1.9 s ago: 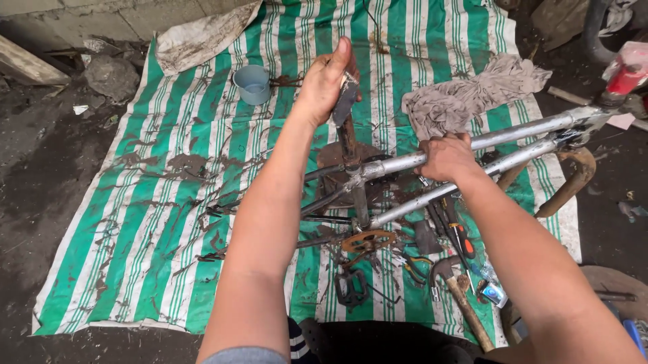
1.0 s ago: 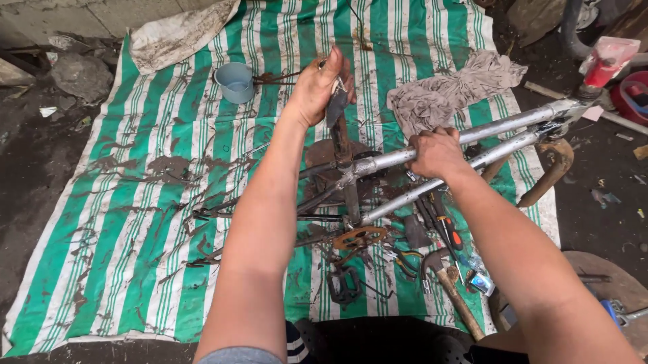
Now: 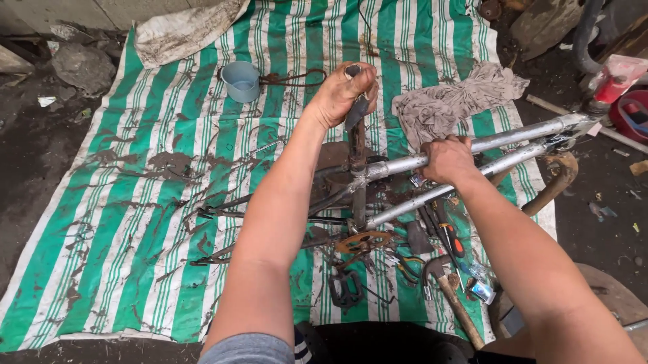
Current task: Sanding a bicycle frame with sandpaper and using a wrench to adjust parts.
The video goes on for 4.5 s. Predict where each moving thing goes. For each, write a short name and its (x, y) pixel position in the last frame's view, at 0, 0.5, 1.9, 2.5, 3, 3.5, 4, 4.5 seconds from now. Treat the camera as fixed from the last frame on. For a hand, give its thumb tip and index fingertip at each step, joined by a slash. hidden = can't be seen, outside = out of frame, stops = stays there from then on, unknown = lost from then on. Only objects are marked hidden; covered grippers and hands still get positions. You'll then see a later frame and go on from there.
sandpaper sheet: (356, 109) (359, 111) (308, 73) (375, 89) (379, 91) (376, 99) (382, 97) (383, 94)
left hand: (373, 74)/(369, 89) (381, 79)/(371, 90) (262, 50)/(291, 59) (353, 24)/(366, 68) (354, 43)/(380, 39) (324, 29)/(361, 64) (328, 32)/(362, 70) (333, 27)/(366, 69)

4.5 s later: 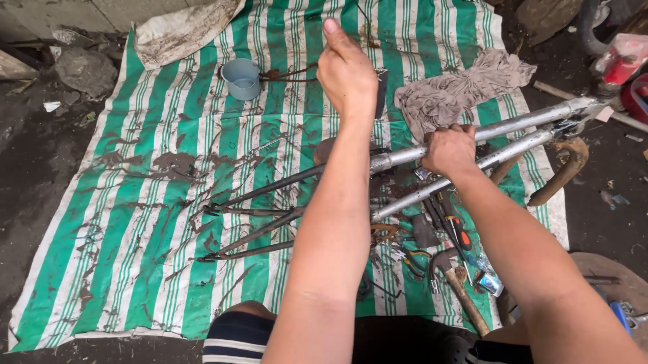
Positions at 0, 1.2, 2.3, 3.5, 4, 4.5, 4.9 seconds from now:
sandpaper sheet: (381, 92) (380, 80) (336, 107) (363, 100) (345, 115) (360, 201) (401, 188)
left hand: (327, 24)/(363, 66) (362, 51)/(360, 55) (376, 111)/(339, 92) (326, 118)/(352, 87) (326, 132)/(336, 102) (340, 196)/(348, 165) (356, 177)/(335, 162)
right hand: (432, 159)/(439, 158) (430, 159)/(433, 152) (423, 156)/(423, 148) (429, 160)/(431, 155) (409, 159)/(417, 127) (389, 175)/(370, 164) (406, 185)/(409, 171)

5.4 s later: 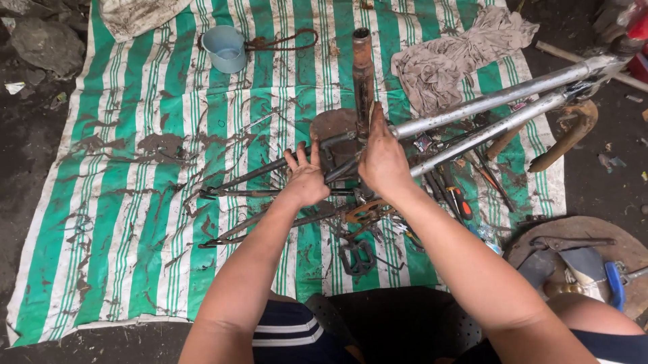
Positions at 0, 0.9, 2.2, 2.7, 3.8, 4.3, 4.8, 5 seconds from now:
sandpaper sheet: (373, 113) (360, 123) (370, 100) (390, 123) (354, 167) (322, 175) (308, 180) (311, 176)
bicycle frame: (403, 145) (400, 146) (398, 140) (397, 141) (391, 142) stops
left hand: (324, 190)/(314, 142) (324, 189)/(315, 142) (326, 184)/(317, 139) (325, 183)/(317, 139) (313, 184)/(306, 137) (315, 182)/(305, 139) (320, 173)/(312, 137) (318, 172)/(317, 133)
right hand: (374, 152)/(382, 107) (355, 150)/(364, 111) (395, 119)/(360, 111) (408, 149)/(381, 138) (352, 202)/(338, 170) (331, 209)/(323, 173) (327, 210)/(317, 174) (331, 206)/(321, 170)

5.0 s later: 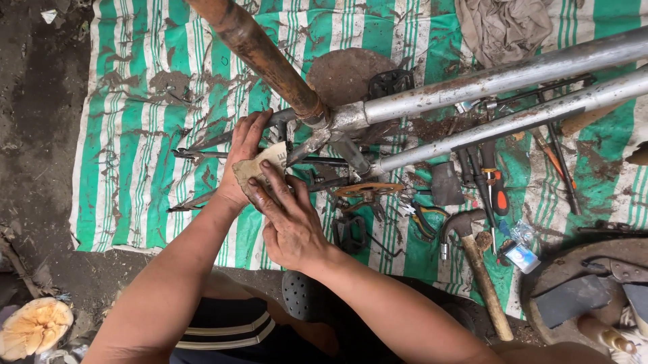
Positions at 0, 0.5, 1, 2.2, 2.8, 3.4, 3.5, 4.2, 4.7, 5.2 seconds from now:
sandpaper sheet: (261, 168) (352, 104) (377, 191) (406, 290) stops
bicycle frame: (377, 123) (393, 120) (398, 139) (344, 159) (344, 159) (344, 159) (344, 159) (357, 140) (357, 134) (360, 119)
left hand: (278, 157)/(272, 106) (278, 177)/(275, 109) (307, 164)/(285, 117) (256, 272)/(249, 248) (300, 336)/(298, 297) (231, 302)/(225, 270) (219, 289)/(208, 256) (255, 174)/(263, 165) (269, 188)/(262, 154) (281, 181)/(265, 146)
right hand: (271, 217)/(248, 178) (321, 149)/(326, 106) (399, 241)/(382, 200) (436, 251)/(444, 246) (449, 257)/(448, 245) (407, 258)/(408, 258) (410, 256)/(416, 253) (400, 248)/(402, 248) (427, 219)/(444, 211) (470, 185)/(497, 175)

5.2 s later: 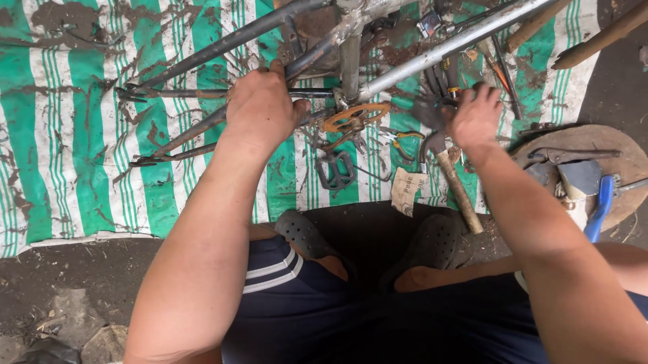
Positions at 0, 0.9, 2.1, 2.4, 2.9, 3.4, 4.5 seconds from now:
bicycle frame: (390, 25) (399, 40) (402, 37) stops
yellow and green handled pliers: (402, 141) (390, 145) (448, 59) (458, 63) (356, 89) (356, 100) (432, 68)
dark-handled cutting pliers: (441, 103) (467, 118) stops
left hand: (302, 106)/(276, 72) (289, 122)/(279, 79) (300, 136)/(282, 76) (301, 139)/(283, 77) (303, 137)/(284, 75) (304, 134)/(285, 76) (302, 131)/(284, 75)
right hand: (443, 115)/(463, 103) (408, 145)/(406, 133) (396, 73)/(426, 51) (403, 77)/(418, 73) (343, 106)/(362, 75) (353, 113)/(366, 78) (414, 74)/(433, 56)

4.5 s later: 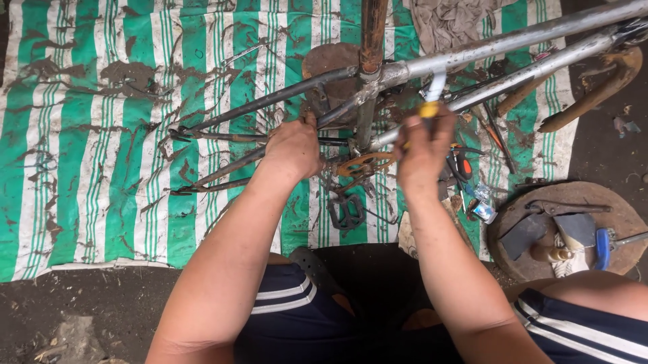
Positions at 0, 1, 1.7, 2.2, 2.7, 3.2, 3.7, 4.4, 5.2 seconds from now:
bicycle frame: (407, 86) (411, 83) (415, 84) (412, 86) (407, 82) (402, 85) (405, 87) (396, 94) (383, 89)
yellow and green handled pliers: (429, 109) (359, 121) (380, 118) (381, 121) (400, 107) (405, 117) (417, 190) (419, 211) (419, 211)
dark-handled cutting pliers: (460, 154) (460, 154) (460, 154) (460, 154) (460, 154) (460, 154) (460, 154) (460, 154) (472, 145)
left hand: (319, 160)/(306, 114) (319, 161)/(307, 114) (321, 158)/(309, 116) (320, 156)/(310, 116) (319, 153)/(306, 118) (327, 149)/(308, 133) (334, 147)/(313, 114) (344, 159)/(305, 112) (337, 164)/(302, 110)
right hand: (415, 113)/(429, 100) (380, 138)/(381, 124) (367, 127)/(385, 111) (368, 131)/(387, 106) (374, 121)/(399, 92) (382, 124)/(400, 100) (413, 200)/(421, 181) (494, 177)/(493, 173) (471, 157)/(490, 139)

